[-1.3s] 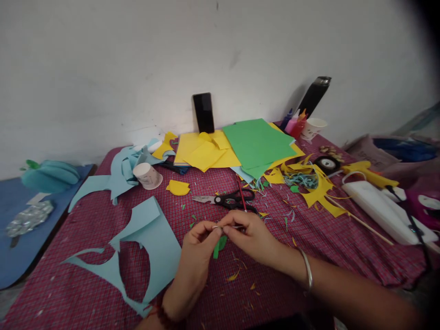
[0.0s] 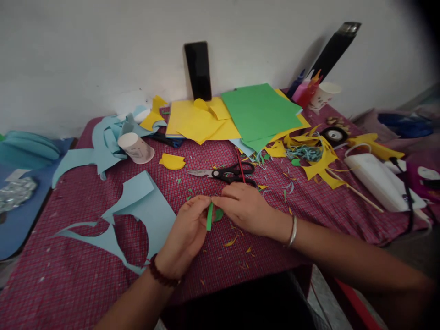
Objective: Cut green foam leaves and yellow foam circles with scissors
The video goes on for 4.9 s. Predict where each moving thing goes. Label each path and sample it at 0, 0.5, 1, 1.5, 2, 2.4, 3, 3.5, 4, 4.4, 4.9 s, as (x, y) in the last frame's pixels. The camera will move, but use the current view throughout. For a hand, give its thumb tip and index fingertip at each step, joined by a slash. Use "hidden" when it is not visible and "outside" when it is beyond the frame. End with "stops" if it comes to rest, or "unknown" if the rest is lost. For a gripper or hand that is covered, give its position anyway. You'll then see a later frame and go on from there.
narrow green strip: (210, 217) (211, 212) (213, 215) (212, 210) (216, 211) (218, 219) (216, 214) (215, 213) (218, 213) (220, 214) (222, 214)
left hand: (214, 198)/(211, 204) (214, 196)/(216, 202) (215, 197)/(214, 204) (215, 197)/(215, 204) (214, 195)/(211, 207) (217, 203)/(213, 214) (225, 206)/(220, 207) (216, 198)/(215, 205) (219, 199)/(217, 209) (218, 199)/(217, 208) (219, 206)/(215, 212)
right hand: (220, 204)/(213, 204) (223, 200)/(221, 205) (221, 201)/(220, 206) (222, 198)/(224, 203) (222, 201)/(223, 206) (221, 206)/(221, 209) (223, 203)/(222, 207) (225, 203)/(218, 205) (225, 202)/(224, 207) (227, 202)/(223, 208) (222, 206)/(222, 211)

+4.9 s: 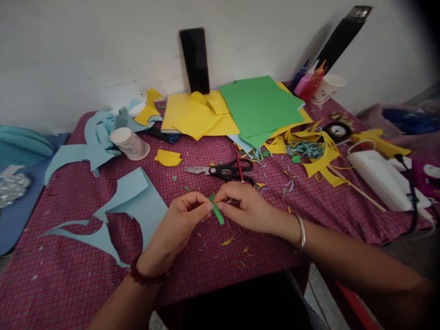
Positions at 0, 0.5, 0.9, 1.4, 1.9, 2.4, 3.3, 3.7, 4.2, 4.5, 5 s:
narrow green strip: (218, 214) (216, 202) (215, 205) (210, 217) (209, 213) (213, 209) (213, 214) (217, 215) (218, 214) (216, 212) (214, 207)
left hand: (215, 204)/(211, 211) (223, 208)/(218, 213) (220, 211)/(215, 219) (216, 206)/(215, 215) (210, 205)/(211, 213) (213, 202)/(213, 217) (215, 208)/(212, 222) (217, 216)/(215, 228) (220, 208)/(217, 215) (218, 207)/(215, 213) (213, 206)/(215, 213)
right hand: (218, 205)/(218, 210) (218, 201)/(219, 204) (217, 202)/(218, 206) (221, 204)/(214, 209) (218, 207)/(213, 206) (218, 202)/(217, 205) (219, 207)/(219, 211) (223, 215)/(224, 215) (222, 205)/(225, 214) (218, 210)/(221, 215) (219, 206)/(221, 210)

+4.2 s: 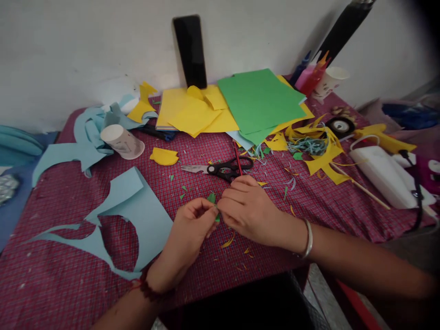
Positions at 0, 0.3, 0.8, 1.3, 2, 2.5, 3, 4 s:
narrow green strip: (217, 215) (215, 214) (213, 209) (216, 211) (211, 222) (216, 218) (212, 217) (204, 206)
small white plastic pick: hidden hidden hidden hidden (226, 209) (231, 208) (224, 209) (220, 147)
left hand: (219, 209)/(216, 217) (217, 209)/(214, 214) (212, 207)/(214, 215) (214, 209)/(218, 217) (218, 212)/(212, 225) (220, 219)/(215, 228) (219, 222)/(215, 234) (207, 216)/(206, 207)
right hand: (221, 206)/(224, 215) (217, 212)/(220, 216) (219, 207)/(220, 211) (222, 208)/(225, 211) (217, 219)/(221, 220) (220, 216)/(225, 221) (221, 212)/(228, 216) (205, 212)/(212, 214)

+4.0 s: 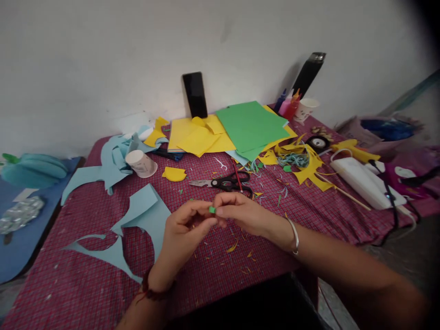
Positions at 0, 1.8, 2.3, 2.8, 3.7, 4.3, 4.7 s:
narrow green strip: (212, 210) (209, 200) (206, 212) (208, 200) (194, 203) (196, 206) (198, 204)
green foam leaf: (217, 207) (217, 207) (217, 207) (217, 207) (216, 215) (208, 200) (208, 199)
right hand: (213, 214)/(219, 216) (215, 206)/(216, 211) (214, 213)/(216, 219) (215, 205)/(217, 211) (217, 208)/(213, 210) (209, 199)/(215, 201) (209, 199)/(215, 201)

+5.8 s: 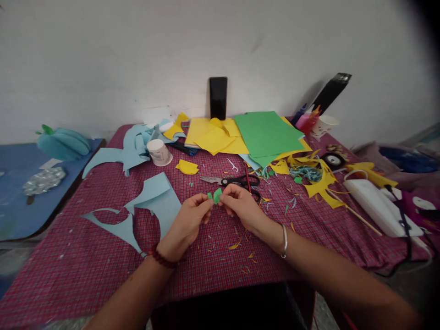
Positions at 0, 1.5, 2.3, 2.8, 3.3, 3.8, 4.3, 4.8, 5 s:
narrow green strip: (210, 196) (211, 204) (217, 223) stops
green foam leaf: (217, 195) (223, 196) (216, 205) (217, 202) (216, 200) (202, 196) (199, 193) (196, 192) (187, 190)
left hand: (217, 201)/(211, 207) (213, 205)/(207, 212) (217, 206)/(214, 205) (217, 206)/(217, 205) (217, 202)/(213, 200) (208, 199)/(203, 197) (203, 195)/(197, 196) (200, 194)/(195, 195) (194, 192)/(188, 192)
right hand: (219, 196)/(224, 198) (223, 193)/(225, 199) (223, 209)/(219, 206) (221, 203)/(223, 202) (220, 202)/(223, 207) (224, 199)/(220, 198) (257, 186)/(251, 183) (239, 197)/(233, 182) (231, 223)/(219, 191)

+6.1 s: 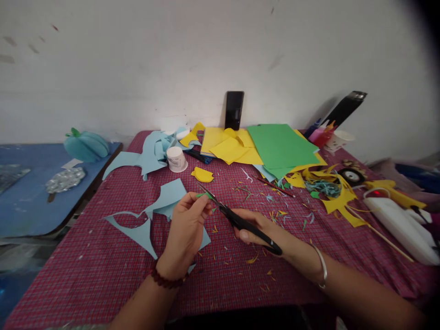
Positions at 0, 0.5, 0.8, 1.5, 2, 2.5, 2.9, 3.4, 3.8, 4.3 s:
green foam leaf: (205, 195) (204, 196) (206, 196) (206, 197) (207, 198) (206, 199) (208, 201) (212, 201) stops
left hand: (211, 195)/(204, 200) (211, 196)/(204, 201) (211, 196)/(205, 200) (211, 196)/(207, 200) (210, 198)/(205, 201) (210, 198)/(204, 201) (211, 198)/(206, 203) (216, 201)/(211, 207) stops
right hand: (237, 238)/(227, 224) (238, 237)/(238, 235) (237, 237)/(234, 233) (238, 236)/(224, 219) (237, 237)/(226, 221) (238, 237)/(226, 222) (238, 238)/(225, 221) (239, 236)/(226, 222) (238, 234)/(227, 224) (239, 236)/(228, 226)

